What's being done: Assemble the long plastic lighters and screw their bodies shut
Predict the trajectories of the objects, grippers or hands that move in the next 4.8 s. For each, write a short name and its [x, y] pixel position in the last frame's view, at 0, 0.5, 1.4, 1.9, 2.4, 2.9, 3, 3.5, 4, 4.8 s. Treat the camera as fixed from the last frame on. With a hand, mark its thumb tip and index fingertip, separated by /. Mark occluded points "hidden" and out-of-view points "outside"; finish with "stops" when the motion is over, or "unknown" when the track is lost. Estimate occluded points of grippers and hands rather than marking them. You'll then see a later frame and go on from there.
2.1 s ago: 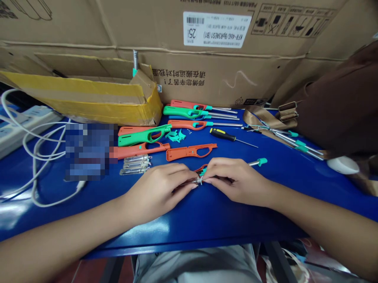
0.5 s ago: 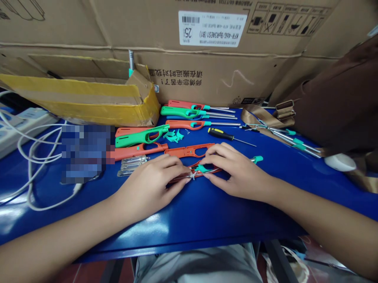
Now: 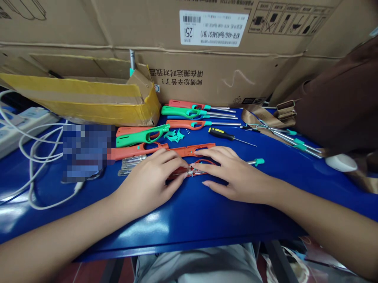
orange lighter body with metal nozzle: [198, 171] [199, 170] [201, 171] [203, 173] [203, 174] stops
orange lighter casing half: [189, 150] [189, 150] [189, 150] [189, 151] [197, 147] [195, 166] [194, 168] [195, 174] stops
left hand: [184, 173]/[188, 171] [185, 175]/[187, 173] [184, 176]/[187, 173] [186, 178]/[192, 175] [184, 170]/[194, 154] [187, 178]/[190, 164] [187, 180]/[190, 166] [188, 182]/[191, 172] stops
right hand: [206, 183]/[193, 169] [205, 188]/[191, 171] [214, 163]/[216, 165] [219, 152]/[208, 149] [218, 149]/[219, 150] [210, 168]/[203, 153] [209, 173]/[201, 156] [208, 179]/[200, 166] [208, 179]/[202, 168] [208, 179]/[203, 167]

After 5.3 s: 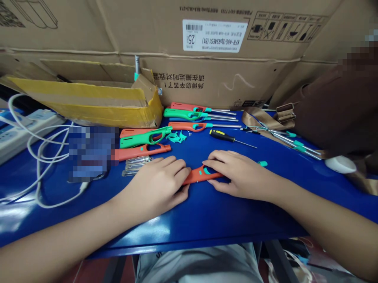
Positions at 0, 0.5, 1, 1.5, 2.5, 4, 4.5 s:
orange lighter body with metal nozzle: [203, 178] [202, 175] [203, 167] [203, 162] [203, 182] [208, 160] [209, 175]
orange lighter casing half: [198, 175] [197, 170] [199, 169] [198, 165] [196, 186] [201, 165] hidden
black and yellow screwdriver: [228, 138] [228, 138] [228, 138] [228, 138] [228, 138] [223, 135] [227, 129]
left hand: [187, 182]/[189, 174] [189, 178]/[190, 172] [187, 174]/[187, 169] [189, 169]/[181, 171] [196, 194]/[203, 183] [185, 164]/[175, 175] [187, 181]/[191, 171]
right hand: [212, 180]/[203, 170] [209, 176]/[208, 171] [212, 172]/[218, 168] [216, 164]/[223, 164] [210, 189]/[204, 183] [222, 142]/[220, 137] [228, 134]/[230, 130]

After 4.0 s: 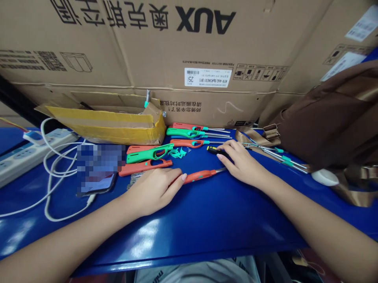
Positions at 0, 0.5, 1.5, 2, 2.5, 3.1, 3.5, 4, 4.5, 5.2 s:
orange lighter body with metal nozzle: [206, 174] [207, 187] [209, 191] [212, 189] [215, 188] [212, 188] [212, 188] [212, 188] [213, 188] [213, 195]
black and yellow screwdriver: [219, 151] [222, 146] [209, 172] [215, 168] [230, 162] [229, 164] [228, 165] [226, 171] [234, 170] [232, 181]
small metal screw: hidden hidden [188, 151] [190, 148] [192, 164] [192, 182] [191, 184] [190, 186] [191, 187] [198, 200]
left hand: [186, 177]/[176, 188] [187, 193]/[191, 184] [192, 202]/[199, 189] [192, 202]/[198, 188] [196, 196]/[195, 180] [194, 184]/[196, 186] [192, 186]/[196, 187] [191, 188]/[194, 190] [197, 206]/[199, 186] [204, 221]/[205, 196]
right hand: [218, 157]/[216, 153] [223, 150]/[225, 147] [203, 182]/[195, 169] [207, 176]/[198, 163] [227, 158]/[218, 162] [231, 152]/[222, 166] [229, 153]/[222, 167] [227, 166]/[217, 176] [236, 162]/[226, 175] [230, 175]/[225, 189]

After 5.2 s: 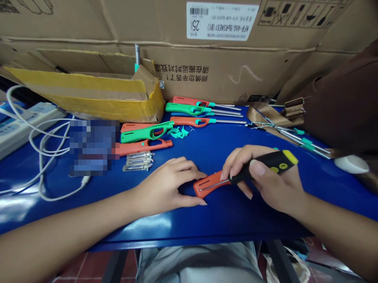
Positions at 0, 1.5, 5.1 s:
orange lighter body with metal nozzle: [218, 181] [214, 190] [223, 183]
black and yellow screwdriver: [251, 171] [242, 171] hidden
left hand: [206, 207]/[208, 180] [210, 202]/[209, 191] [219, 196]/[222, 182]
right hand: [248, 162]/[236, 178] [205, 190]/[231, 113] unknown

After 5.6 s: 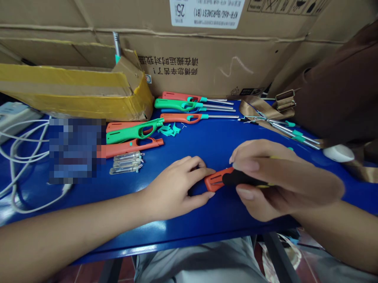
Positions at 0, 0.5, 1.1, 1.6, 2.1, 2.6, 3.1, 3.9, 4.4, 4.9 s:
black and yellow screwdriver: [239, 178] [236, 165] [234, 153] [233, 155] [239, 167] [247, 174] [246, 174] [245, 174] [242, 172] [237, 168]

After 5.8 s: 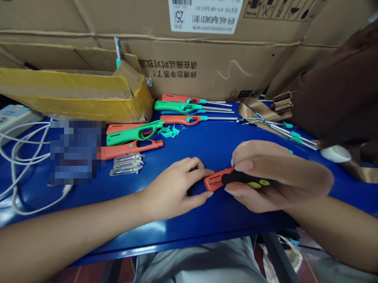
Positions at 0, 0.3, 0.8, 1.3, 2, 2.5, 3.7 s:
orange lighter body with metal nozzle: [219, 180] [217, 180] [216, 182] [214, 183] [224, 176] [180, 119] [174, 118]
black and yellow screwdriver: [237, 171] [238, 172] [236, 172] [235, 177] [230, 162] [207, 116] [184, 117]
green lighter casing: [134, 134] [134, 134] [134, 134] [134, 134] [124, 132] [124, 134] [175, 182]
left hand: [210, 194]/[217, 177] [211, 193]/[216, 177] [210, 194]/[216, 178] [211, 194]/[213, 181] [136, 142]/[135, 134] [121, 140]/[127, 131] [174, 180]/[175, 176]

